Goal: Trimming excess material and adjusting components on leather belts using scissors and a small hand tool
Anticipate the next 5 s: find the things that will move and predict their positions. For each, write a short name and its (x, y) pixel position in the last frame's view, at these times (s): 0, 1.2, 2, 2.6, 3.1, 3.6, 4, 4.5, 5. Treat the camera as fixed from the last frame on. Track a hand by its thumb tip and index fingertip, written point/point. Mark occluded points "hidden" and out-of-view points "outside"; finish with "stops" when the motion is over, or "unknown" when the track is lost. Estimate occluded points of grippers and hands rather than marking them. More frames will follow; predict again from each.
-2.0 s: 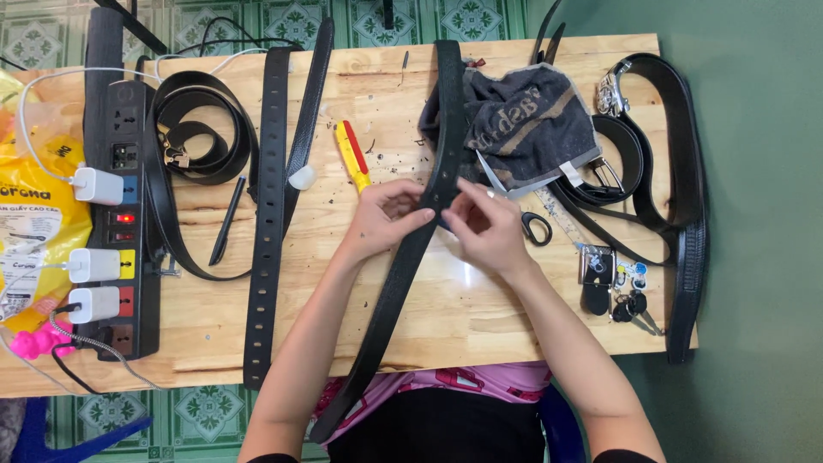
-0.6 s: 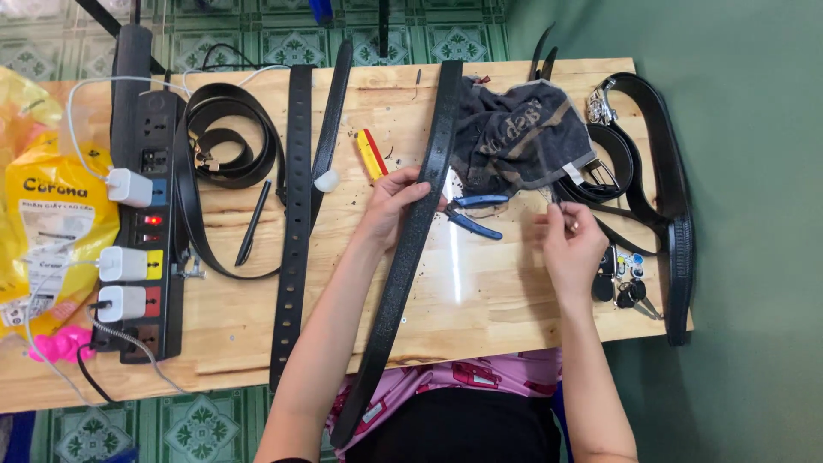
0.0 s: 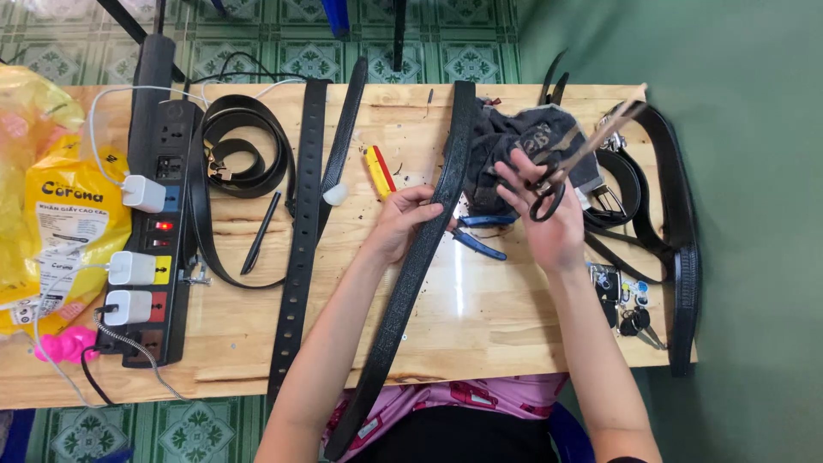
black leather belt strap: (422, 253) (429, 243) (430, 246) (433, 244) (430, 245) (406, 243) (403, 243) (409, 243) (409, 243)
black-handled scissors: (575, 157) (538, 185) (540, 175) (538, 184) (523, 187) (466, 205) (464, 205) stops
left hand: (445, 211)/(443, 202) (448, 211)/(447, 203) (453, 215)/(449, 205) (460, 217)/(452, 204) (453, 213)/(450, 205) (423, 192)/(430, 186) (421, 195)/(428, 183) (433, 203)/(436, 187) (436, 208)/(439, 194)
right hand: (549, 189)/(535, 172) (485, 220)/(501, 226) (506, 208)/(526, 192) (524, 199)/(516, 179) (510, 211)/(502, 191) (481, 226)/(476, 205) (477, 228)/(472, 206) (466, 232)/(466, 201) (463, 234)/(464, 199)

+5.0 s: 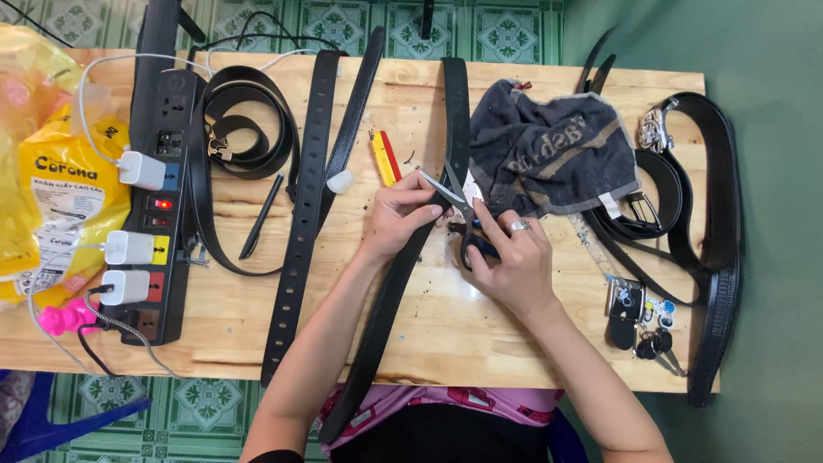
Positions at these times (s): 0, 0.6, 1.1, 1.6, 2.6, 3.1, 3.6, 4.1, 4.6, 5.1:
black leather belt strap: (410, 247) (409, 246) (415, 244) (414, 247) (415, 246) (417, 246) (425, 252) (425, 258) (422, 262) (420, 264)
black-handled scissors: (467, 210) (479, 206) (469, 206) (469, 208) (468, 205) (487, 196) (519, 193) (505, 206) (476, 223) (477, 226)
left hand: (443, 210)/(447, 195) (437, 202)/(445, 186) (445, 205)/(452, 191) (442, 199)/(446, 180) (448, 200)/(458, 193) (443, 194)/(453, 182) (461, 207)/(443, 203) (466, 218)/(463, 205) (470, 210)/(457, 210) (469, 212)/(465, 212)
right hand: (469, 242)/(474, 204) (479, 236)/(490, 193) (474, 237)/(479, 197) (468, 238)/(478, 193) (463, 235)/(474, 190) (492, 228)/(504, 199) (506, 225)/(508, 195) (490, 230)/(500, 213) (469, 264)/(492, 233) (467, 268)/(498, 248)

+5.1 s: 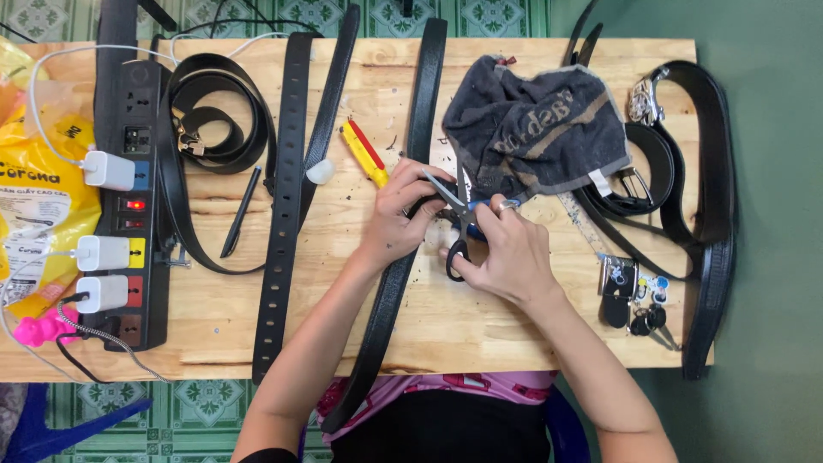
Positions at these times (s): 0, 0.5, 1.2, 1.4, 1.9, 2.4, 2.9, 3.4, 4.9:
black leather belt strap: (404, 255) (399, 255) (405, 257) (407, 257) (413, 254) (421, 236) (407, 238) stops
black-handled scissors: (463, 212) (460, 214) (467, 213) (469, 211) (494, 210) (469, 229) (456, 227) (445, 201) (461, 189)
left hand: (451, 198)/(448, 199) (450, 197)/(447, 200) (452, 193)/(439, 197) (455, 196)/(441, 200) (450, 189)/(445, 190) (425, 185)/(437, 180) (432, 181)/(427, 191) (422, 170)/(421, 185) (438, 196)/(441, 167)
right hand: (454, 256)/(485, 234) (451, 255)/(474, 236) (451, 251)/(485, 239) (462, 252)/(483, 237) (456, 247)/(476, 225) (514, 261)/(440, 266) (504, 247)/(437, 228) (467, 223)/(492, 230) (475, 227)/(490, 213)

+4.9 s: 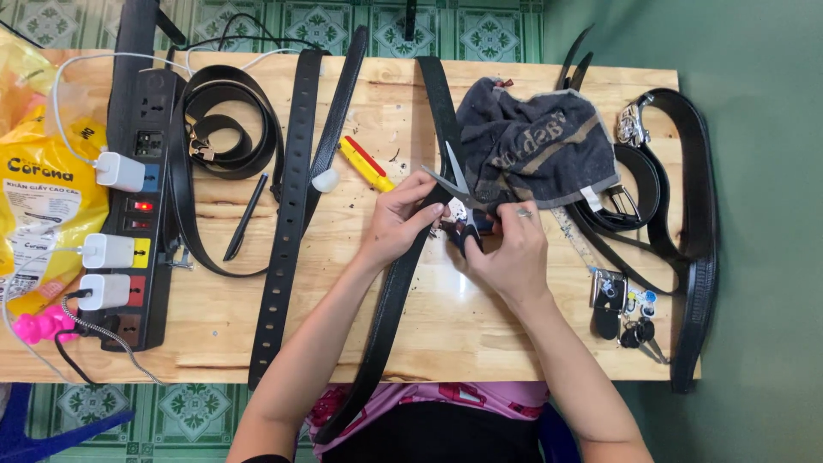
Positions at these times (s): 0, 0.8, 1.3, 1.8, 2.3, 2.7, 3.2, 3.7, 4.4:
black leather belt strap: (414, 244) (413, 242) (425, 241) (436, 233) (430, 235) (384, 236) (379, 238) (405, 246) (426, 232)
black-handled scissors: (465, 198) (511, 173) (535, 162) stops
yellow and red screwdriver: (369, 168) (369, 168) (369, 168) (369, 168) (369, 168) (369, 168) (426, 176) (562, 235) (500, 272)
left hand: (441, 205)/(445, 178) (414, 179)/(445, 178) (448, 218)/(455, 201) (460, 226)/(435, 205) (452, 237)/(427, 200) (399, 194)/(406, 206) (385, 186)/(389, 187) (431, 200)/(437, 192) (446, 208)/(450, 192)
right hand: (475, 237)/(491, 223) (509, 209)/(525, 203) (525, 193)/(536, 195) (484, 209)/(489, 212) (483, 207)/(484, 213) (432, 219)/(435, 219) (435, 186)/(436, 177) (594, 163)/(559, 192) (466, 219)/(449, 183)

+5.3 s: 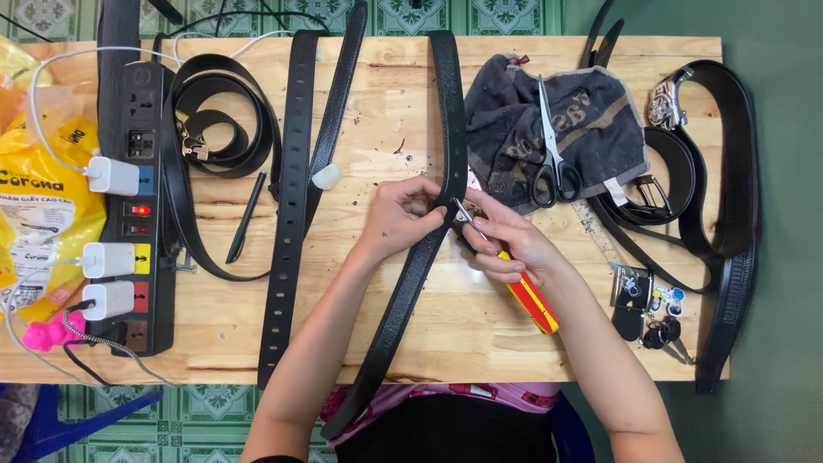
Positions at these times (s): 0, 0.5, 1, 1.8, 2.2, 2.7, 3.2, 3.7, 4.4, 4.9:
black leather belt strap: (428, 240) (417, 244) (428, 236) (445, 237) (438, 248) (418, 249) (409, 252) stops
yellow and red screwdriver: (516, 279) (508, 279) (513, 284) (531, 288) (523, 279) (504, 265) (481, 230) (494, 219) (485, 211) (470, 205)
left hand: (446, 211)/(446, 203) (441, 208)/(442, 197) (446, 206)/(461, 200) (453, 214)/(468, 215) (466, 206)/(465, 196) (442, 185)/(442, 183) (429, 186)/(435, 165) (421, 189)/(429, 163) (418, 189)/(428, 167) (412, 187)/(421, 166)
right hand: (477, 223)/(453, 189) (469, 222)/(450, 188) (471, 221)/(457, 191) (484, 230)/(463, 213) (480, 226)/(466, 202) (463, 275)/(486, 223) (499, 261)/(471, 235) (476, 250)/(475, 220) (479, 225)/(476, 215) (452, 237)/(454, 205)

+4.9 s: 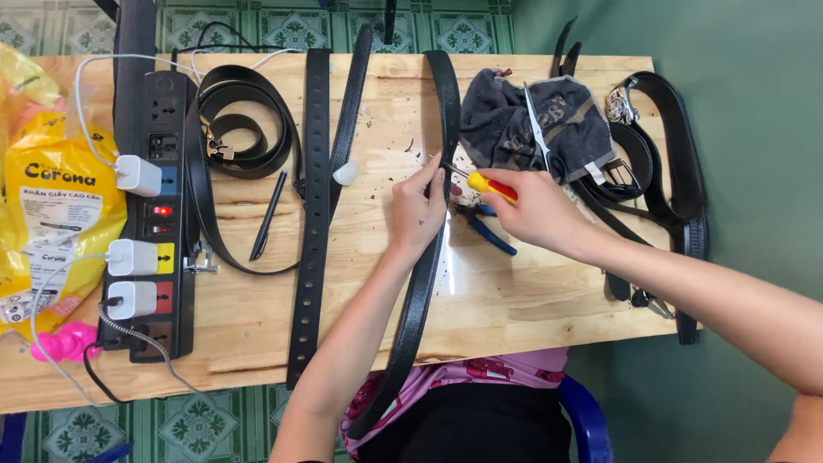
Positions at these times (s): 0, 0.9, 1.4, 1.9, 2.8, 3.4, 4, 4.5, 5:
black leather belt strap: (435, 231) (469, 205) (497, 195) (498, 193) (450, 198) (445, 210) (464, 218) stops
yellow and red screwdriver: (485, 184) (488, 180) (466, 189) (464, 187) (475, 171) (487, 181) (487, 206) (484, 214) (482, 215)
left hand: (436, 169)/(443, 149) (474, 185)/(464, 148) (507, 195)/(485, 151) (506, 189)/(488, 146) (465, 176)/(449, 128) (455, 167)/(452, 158) (466, 190)/(473, 139) (464, 204)/(486, 149) (472, 200)/(489, 143)
right hand: (480, 205)/(476, 180) (496, 190)/(488, 168) (485, 195)/(469, 190) (486, 193)/(480, 198) (488, 188)/(498, 167) (487, 202)/(493, 190) (481, 228)/(475, 214) (491, 240)/(468, 229) (479, 237)/(468, 226)

